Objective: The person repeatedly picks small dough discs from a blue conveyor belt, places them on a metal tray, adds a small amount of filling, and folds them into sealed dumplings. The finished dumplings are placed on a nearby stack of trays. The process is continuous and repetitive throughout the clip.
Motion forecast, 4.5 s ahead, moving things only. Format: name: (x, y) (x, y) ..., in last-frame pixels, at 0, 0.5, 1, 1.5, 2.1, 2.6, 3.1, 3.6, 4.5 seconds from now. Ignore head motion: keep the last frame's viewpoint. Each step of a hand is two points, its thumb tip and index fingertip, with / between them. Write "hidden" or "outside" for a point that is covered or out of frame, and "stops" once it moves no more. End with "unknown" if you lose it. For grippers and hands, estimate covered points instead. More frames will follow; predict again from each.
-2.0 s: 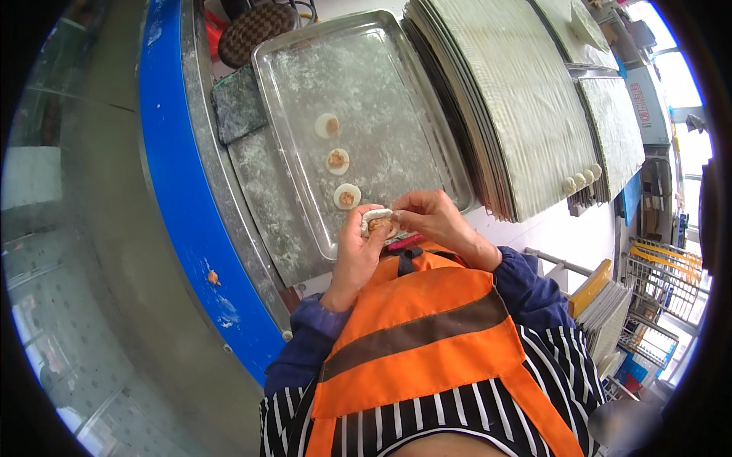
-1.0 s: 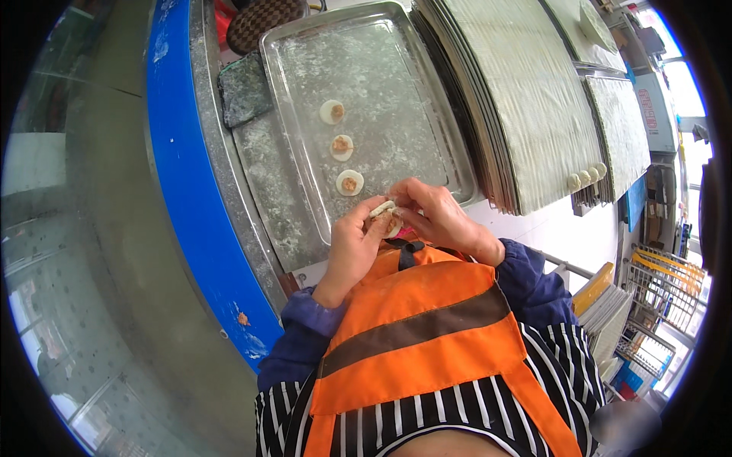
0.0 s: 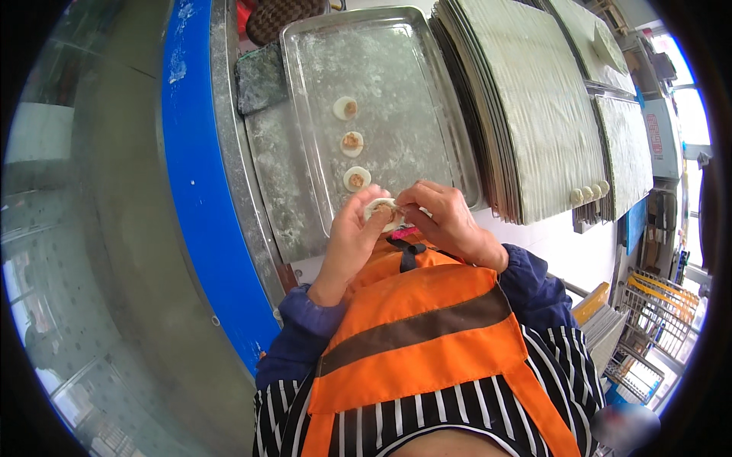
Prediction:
filled dough dumpling: (383, 213) (382, 212) (391, 211) (382, 204) (372, 201) (368, 205) (345, 148) (364, 132) (472, 145)
left hand: (383, 210)/(380, 188) (387, 214)/(386, 188) (384, 213)/(382, 180) (360, 186)/(385, 176) (348, 176)/(381, 194) (348, 169)/(370, 187) (327, 116)/(355, 145) (357, 96)/(375, 140) (465, 120)/(476, 156)
right hand: (406, 211)/(404, 203) (402, 217)/(404, 213) (399, 216)/(401, 210) (400, 206)/(398, 200) (394, 209)/(382, 203) (373, 193)/(367, 186) (369, 154)/(367, 146) (382, 144)/(374, 133) (479, 166)/(486, 146)

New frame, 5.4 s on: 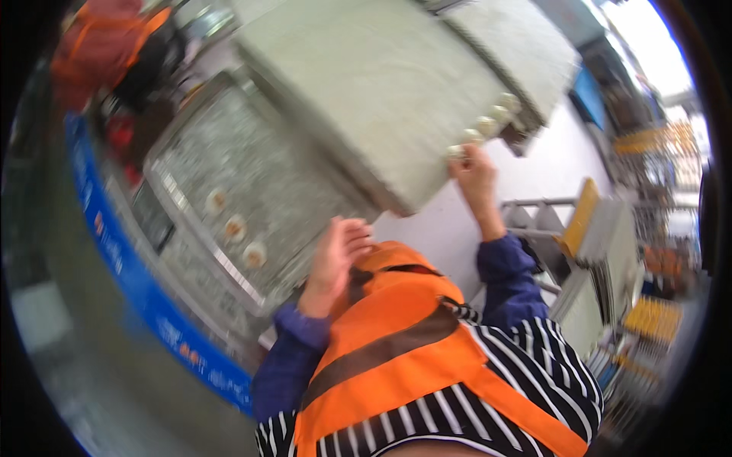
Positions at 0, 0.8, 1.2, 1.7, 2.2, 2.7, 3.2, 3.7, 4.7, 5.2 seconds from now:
filled dough dumpling: (456, 153) (495, 139) stops
filled dough dumpling: (255, 255) (262, 247) (271, 267) (264, 261) (263, 259) (255, 261) (253, 263) (257, 273) (256, 329) (268, 336)
left hand: (333, 220)/(358, 224) (271, 246)/(259, 243) (274, 262)/(267, 248) (262, 256)/(267, 238) (263, 258)/(261, 240) (264, 260)/(254, 243) (262, 265)/(257, 248) (263, 271)/(242, 250) (233, 308)/(262, 306) (246, 318)/(272, 318)
right hand: (456, 157)/(464, 150) (294, 245)/(287, 232) (277, 257)/(276, 254) (272, 245)/(268, 239) (274, 249)/(268, 244) (267, 255)/(260, 252) (269, 265)/(258, 261) (269, 270)/(264, 270) (266, 320)/(261, 322) (284, 326)/(280, 332)

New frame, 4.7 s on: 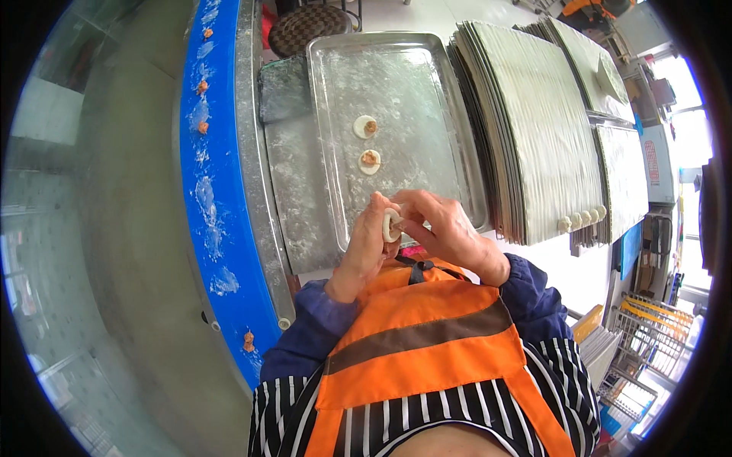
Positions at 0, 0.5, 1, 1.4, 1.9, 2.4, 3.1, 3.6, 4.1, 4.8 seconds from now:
filled dough dumpling: (391, 224) (389, 255) (389, 289) (399, 282) (408, 273) (423, 275) (465, 294) (456, 296) (460, 290) (557, 279)
left hand: (372, 193)/(399, 216) (372, 223)/(398, 244) (372, 259)/(395, 279) (386, 252)/(403, 271) (404, 231)/(411, 266) (420, 231)/(435, 266) (464, 252)/(472, 284) (459, 250)/(465, 289) (467, 245)/(472, 283) (492, 242)/(496, 266)
right hand: (405, 222)/(402, 215) (409, 259)/(406, 256) (404, 289)/(403, 287) (410, 282)/(413, 280) (422, 286)/(416, 282) (449, 295)/(455, 274) (470, 307)/(476, 304) (462, 312)/(470, 306) (488, 306)/(491, 284) (546, 281)/(560, 275)

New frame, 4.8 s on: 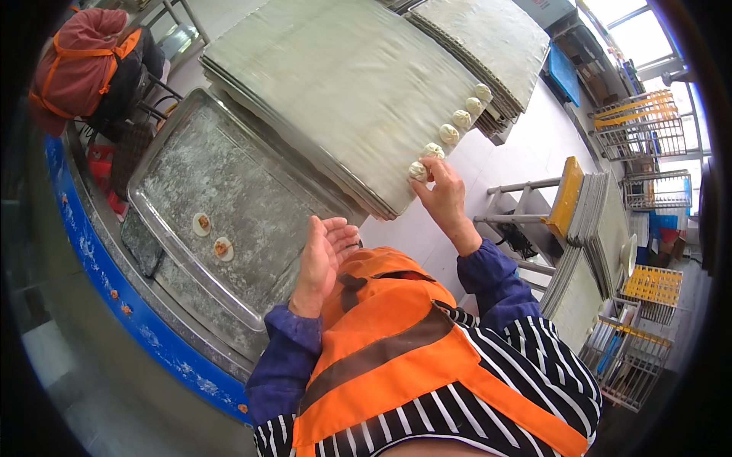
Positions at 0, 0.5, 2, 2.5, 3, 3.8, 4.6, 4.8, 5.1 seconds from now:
filled dough dumpling: (419, 171) (421, 163) (416, 160) (416, 160) (413, 165) (398, 175) stops
filled dough dumpling: (223, 249) (223, 244) (269, 260) (277, 264) (288, 260) (299, 261) (304, 258) stops
pleated white dumpling: (448, 134) (448, 134) (448, 134) (448, 134) (448, 134) (448, 134) (434, 138) stops
left hand: (308, 217)/(342, 221) (232, 252)/(226, 255) (269, 260)/(276, 256) (281, 266)/(281, 260) (291, 262)/(291, 257) (300, 263)/(300, 257) (304, 261)/(305, 255) stops
right hand: (411, 182)/(419, 165) (412, 168)/(424, 158) (282, 255)/(282, 255) (292, 251)/(288, 243) (416, 179)/(410, 158) (427, 159)/(422, 141) (437, 141)/(433, 126) (444, 127)/(446, 116) (450, 125)/(446, 111)

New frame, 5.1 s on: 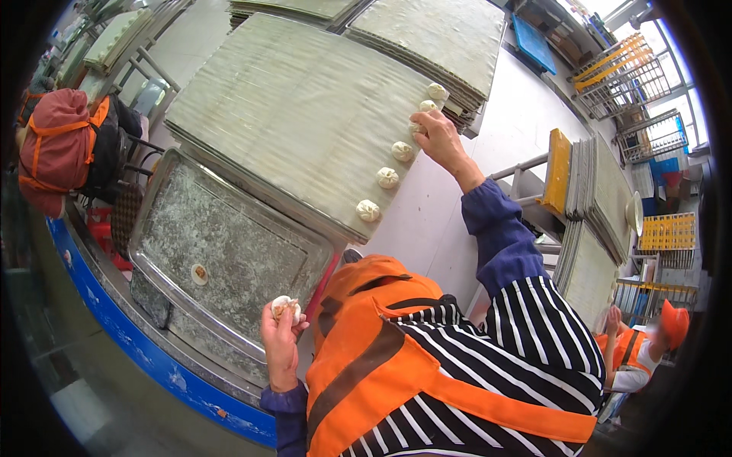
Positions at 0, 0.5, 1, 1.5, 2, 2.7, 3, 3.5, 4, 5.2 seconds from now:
filled dough dumpling: (285, 308) (289, 307) (291, 304) (291, 306) (255, 322) (221, 317) (209, 314) (205, 301) (200, 296) (182, 284)
pleated white dumpling: (437, 91) (437, 91) (436, 94) (449, 80) stops
left hand: (286, 306)/(285, 299) (290, 305)/(289, 297) (288, 306)/(290, 293) (287, 305)/(290, 295) (261, 318)/(257, 310) (225, 316)/(222, 306) (215, 311)/(206, 301) (211, 300)/(208, 287) (204, 296)/(200, 285) (181, 323)/(178, 324)
right hand: (417, 132)/(412, 116) (427, 112)/(430, 97) (425, 102)/(427, 88) (295, 289)/(292, 284) (258, 314)/(251, 313) (221, 311)/(216, 307) (207, 307)/(204, 305) (200, 294)/(195, 292) (196, 290)/(191, 289) (185, 277)/(178, 276)

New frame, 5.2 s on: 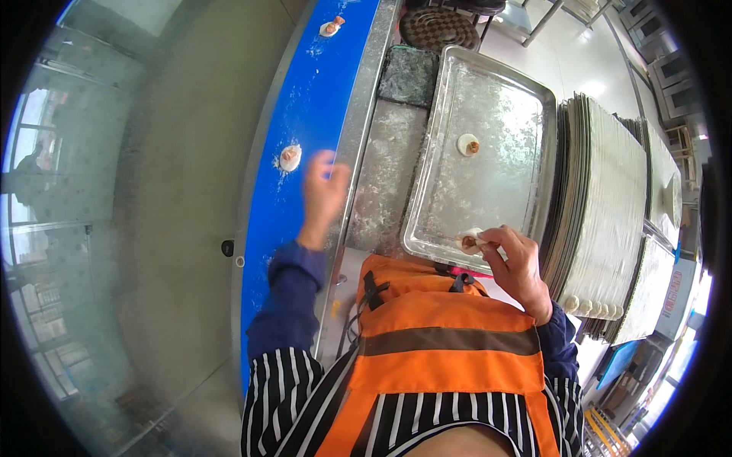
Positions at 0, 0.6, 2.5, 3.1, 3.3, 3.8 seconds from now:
filled dough dumpling: (472, 241) (503, 261) (496, 229) (503, 216) (501, 209) (508, 213)
dough disc with filling: (289, 158) (316, 191) (480, 179) stops
left hand: (346, 171)/(335, 158) (311, 189)/(300, 184) (490, 194)/(503, 221) (500, 176)/(509, 210) (499, 169)/(504, 208) (507, 173)/(510, 207)
right hand: (487, 246)/(486, 239) (515, 271)/(517, 266) (510, 236)/(512, 229) (512, 230)/(517, 219) (510, 226)/(514, 214) (516, 234)/(523, 220)

